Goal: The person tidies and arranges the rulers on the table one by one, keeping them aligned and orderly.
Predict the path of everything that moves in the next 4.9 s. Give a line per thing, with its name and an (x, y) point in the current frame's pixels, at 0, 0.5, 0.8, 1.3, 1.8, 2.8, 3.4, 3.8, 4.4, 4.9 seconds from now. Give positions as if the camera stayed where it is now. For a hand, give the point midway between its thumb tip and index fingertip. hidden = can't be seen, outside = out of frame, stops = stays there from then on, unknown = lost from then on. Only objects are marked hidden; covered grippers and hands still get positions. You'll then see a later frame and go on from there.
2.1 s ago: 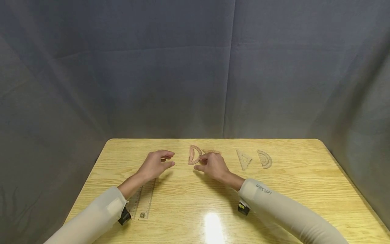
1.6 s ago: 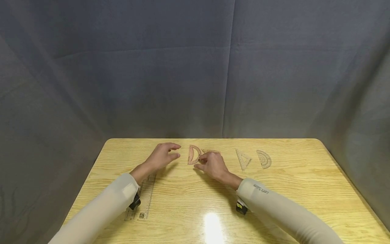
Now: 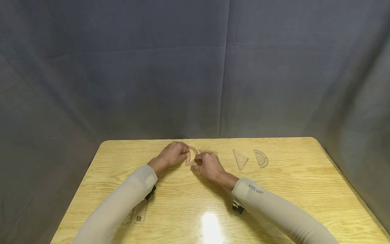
pink protractor: (192, 156) (191, 157) (189, 157) (189, 157) (188, 158) (189, 157) (189, 157) (189, 157) (188, 160) (188, 163)
left hand: (190, 153) (187, 156) (186, 157) (185, 160) (183, 158) (186, 156) (186, 156) (185, 157) (185, 158) (185, 162)

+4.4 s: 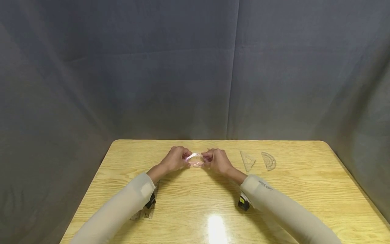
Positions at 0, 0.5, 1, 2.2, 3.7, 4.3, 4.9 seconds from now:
pink protractor: (196, 160) (195, 164) (193, 170) (183, 186) (172, 194) stops
left hand: (193, 158) (192, 162) (190, 167) (179, 183) (169, 191) stops
right hand: (202, 158) (202, 162) (200, 168) (191, 183) (180, 192) stops

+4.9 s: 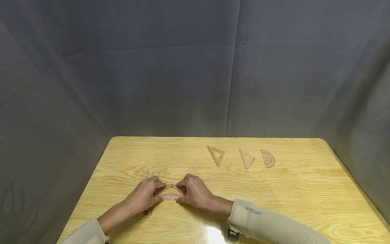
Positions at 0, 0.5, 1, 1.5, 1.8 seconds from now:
left hand: (167, 189) (168, 187) (171, 179) (178, 171) (182, 167)
right hand: (179, 190) (179, 190) (186, 185) (200, 180) (210, 177)

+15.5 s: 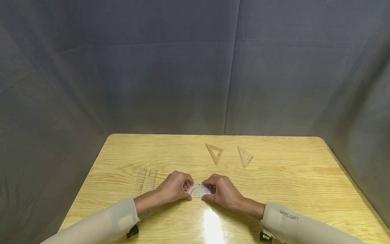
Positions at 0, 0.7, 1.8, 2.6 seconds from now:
left hand: (193, 189) (192, 189) (193, 189) (196, 170)
right hand: (203, 188) (202, 187) (204, 186) (218, 171)

